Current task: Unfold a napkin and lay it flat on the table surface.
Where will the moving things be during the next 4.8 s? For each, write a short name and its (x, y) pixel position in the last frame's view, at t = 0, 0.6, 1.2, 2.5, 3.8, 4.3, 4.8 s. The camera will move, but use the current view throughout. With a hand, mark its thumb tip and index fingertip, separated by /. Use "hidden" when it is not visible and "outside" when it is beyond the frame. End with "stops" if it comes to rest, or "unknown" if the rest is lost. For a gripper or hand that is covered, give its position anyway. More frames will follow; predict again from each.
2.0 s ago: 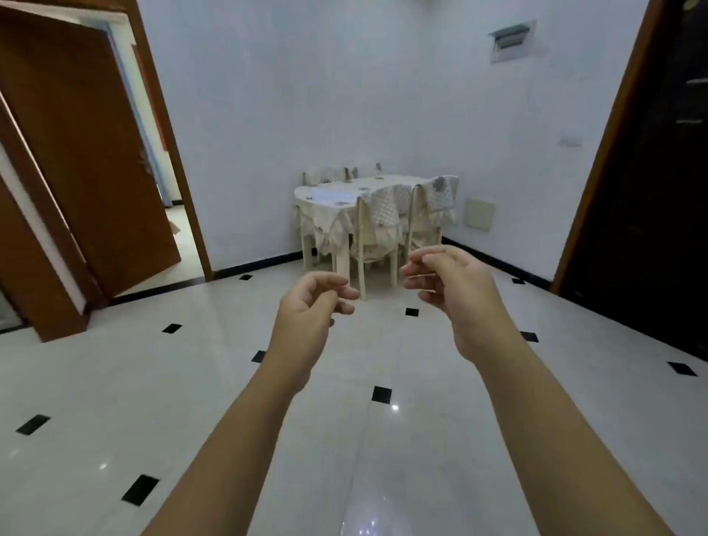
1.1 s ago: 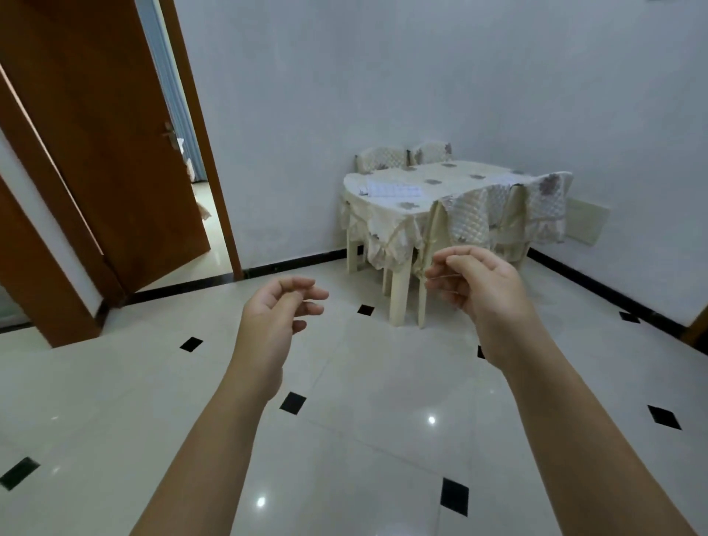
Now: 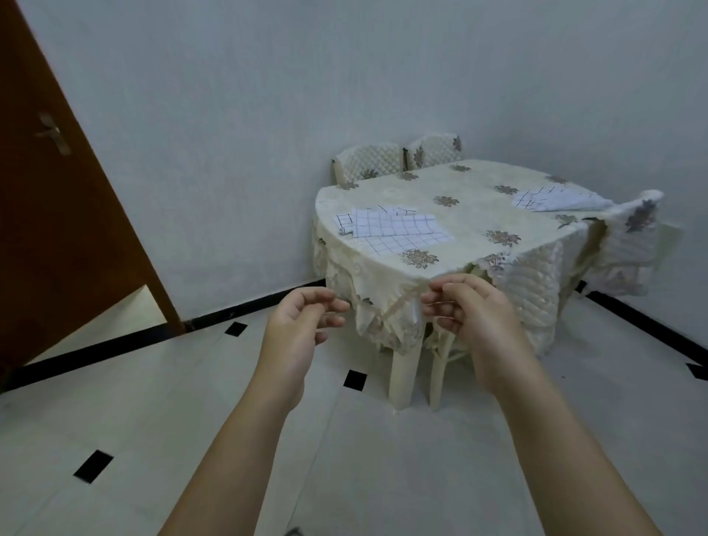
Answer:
white napkin with black grid: (400, 232) (400, 232) (400, 232) (400, 232) (396, 231) (391, 198) (392, 209)
left hand: (320, 305)/(337, 294) (307, 200)/(311, 191) (335, 173)/(339, 168) (367, 201)/(374, 206) (381, 201)/(385, 200) (388, 172)/(392, 180) (381, 178)/(385, 186)
right hand: (442, 287)/(427, 285) (366, 192)/(356, 186) (368, 160)/(364, 157) (377, 195)/(375, 196) (394, 207)/(404, 212) (399, 159)/(398, 156) (395, 194)/(395, 189)

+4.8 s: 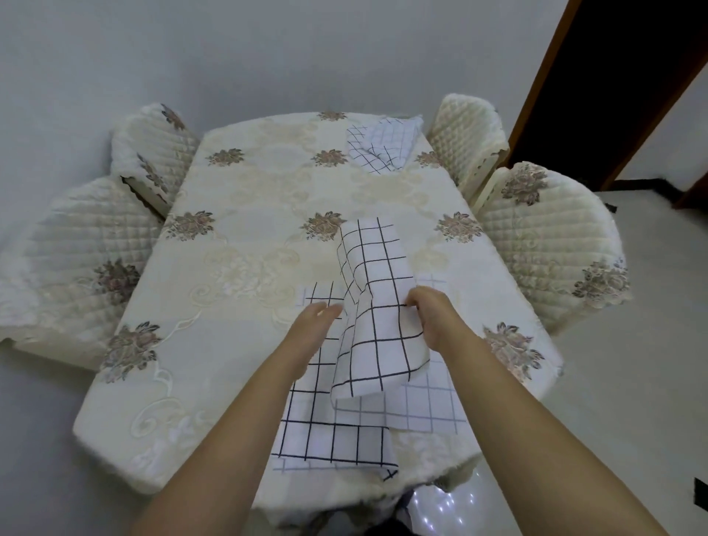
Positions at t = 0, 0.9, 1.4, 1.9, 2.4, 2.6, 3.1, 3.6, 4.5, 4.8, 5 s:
white napkin with black grid: (384, 326) (391, 350) (389, 349) (384, 348) (391, 334) (409, 314) (434, 288) stops
left hand: (340, 302)/(330, 300) (348, 361)/(336, 363) (334, 367)/(334, 371) (330, 364)/(331, 366) (334, 351)/(336, 355) (360, 321)/(361, 325) (392, 307)/(398, 305) (400, 299)/(390, 293) (396, 306)/(389, 308) (397, 326)/(390, 309) (409, 315)/(394, 311)
right hand: (407, 306)/(409, 300) (451, 369)/(443, 365) (439, 365)/(451, 365) (438, 352)/(445, 349) (453, 334)/(452, 341) (464, 311)/(463, 315) (489, 283)/(487, 287) (482, 279)/(484, 283) (492, 297)/(506, 298) (477, 300)/(478, 289) (435, 308)/(430, 303)

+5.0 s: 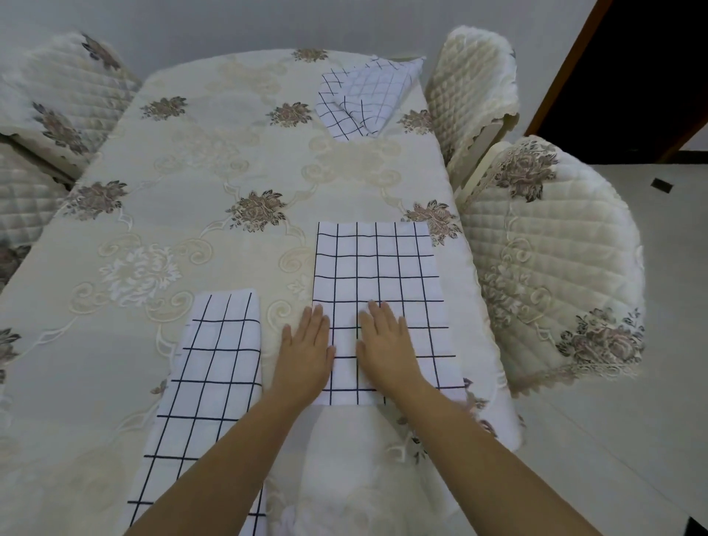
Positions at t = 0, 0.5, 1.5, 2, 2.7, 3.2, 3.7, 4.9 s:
left hand: (329, 350)/(320, 336) (329, 352)/(318, 327) (332, 292)/(318, 268) (351, 265)/(340, 243) (330, 239)/(317, 221) (331, 240)/(317, 220) (344, 269)/(337, 250) (326, 360)/(321, 338)
right hand: (363, 347)/(365, 333) (409, 340)/(424, 311) (414, 285)/(420, 258) (357, 263)/(358, 247) (371, 234)/(384, 224) (400, 234)/(408, 217) (355, 275)/(360, 262) (427, 331)/(436, 306)

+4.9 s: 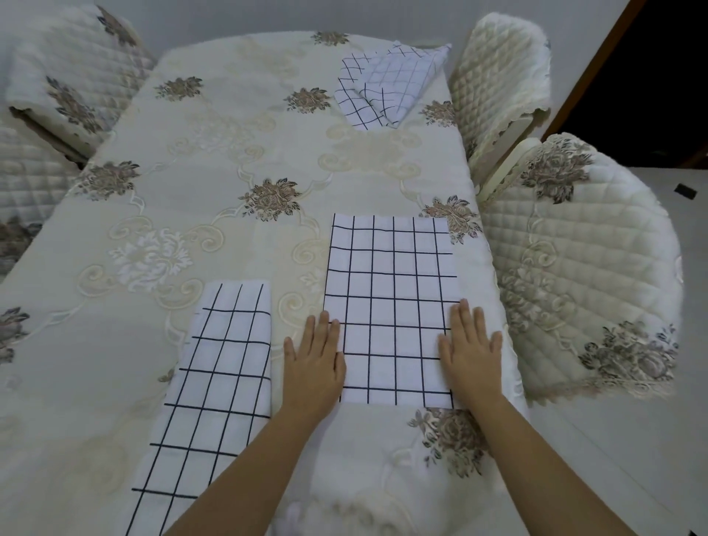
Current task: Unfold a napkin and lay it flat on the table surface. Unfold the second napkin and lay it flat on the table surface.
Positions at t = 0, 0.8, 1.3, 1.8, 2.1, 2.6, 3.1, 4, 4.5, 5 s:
white napkin with black grid: (216, 392) (216, 392) (216, 392) (273, 389) (256, 356) (224, 347) (235, 340) (198, 296) (163, 196) (229, 352)
left hand: (336, 357)/(332, 334) (345, 385)/(344, 359) (214, 381)/(223, 363) (138, 406)/(146, 388) (102, 385)/(105, 395) (62, 349)/(28, 366) (83, 355)/(103, 353) outside (27, 261)/(43, 234) (152, 336)/(173, 345)
right hand: (443, 333)/(452, 308) (445, 363)/(449, 335) (275, 380)/(284, 359) (214, 399)/(215, 396) (154, 352)/(144, 351) (65, 336)/(123, 319) (118, 345)/(117, 337) (80, 286)/(65, 277) (87, 271)/(64, 276) (168, 331)/(187, 339)

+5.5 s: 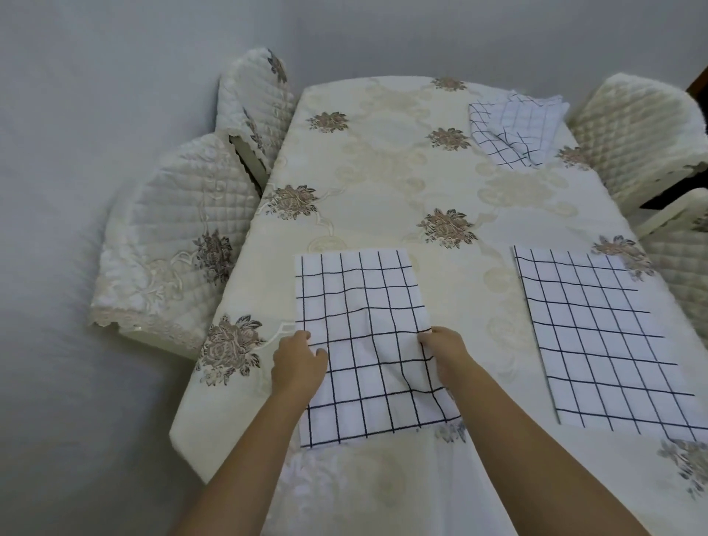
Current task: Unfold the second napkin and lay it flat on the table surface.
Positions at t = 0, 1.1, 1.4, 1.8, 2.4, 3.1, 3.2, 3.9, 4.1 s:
white napkin with black grid: (365, 340) (359, 317) (361, 319) (358, 319) (360, 318) (356, 312) (357, 313) (354, 322) (354, 319)
left hand: (319, 346)/(308, 332) (339, 370)/(312, 336) (342, 376)/(313, 337) (372, 369)/(367, 339) (345, 379)/(334, 353) (363, 344)/(366, 308) (359, 342)/(362, 312) (349, 290)/(348, 283) (328, 262)/(328, 246)
right hand: (421, 343)/(416, 344) (412, 370)/(433, 368) (414, 371)/(434, 377) (420, 357)/(417, 340) (412, 381)/(418, 355) (358, 344)/(364, 320) (358, 339)/(364, 318) (359, 286)/(365, 278) (374, 274)/(383, 260)

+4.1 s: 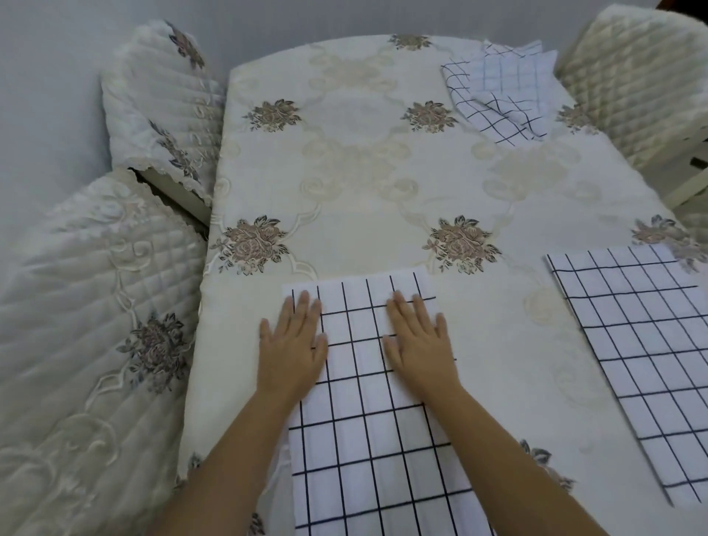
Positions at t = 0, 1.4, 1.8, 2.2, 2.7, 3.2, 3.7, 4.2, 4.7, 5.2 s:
white napkin with black grid: (374, 403) (378, 386) (375, 383) (377, 383) (376, 394) (379, 402) (383, 393) (387, 397) stops
left hand: (323, 333)/(315, 301) (304, 316)/(285, 279) (304, 316)/(293, 279) (302, 315)/(300, 283) (304, 324)/(297, 290) (327, 385)/(315, 355) (385, 448)/(375, 418) (345, 465)/(315, 427) (615, 495)/(589, 459) (681, 454)/(627, 424)
right hand: (387, 336)/(391, 306) (441, 266)/(440, 273) (360, 298)/(366, 283) (381, 295)/(392, 257) (383, 323)/(393, 286) (431, 364)/(435, 323) (404, 446)/(404, 402) (533, 459)/(517, 398) outside outside

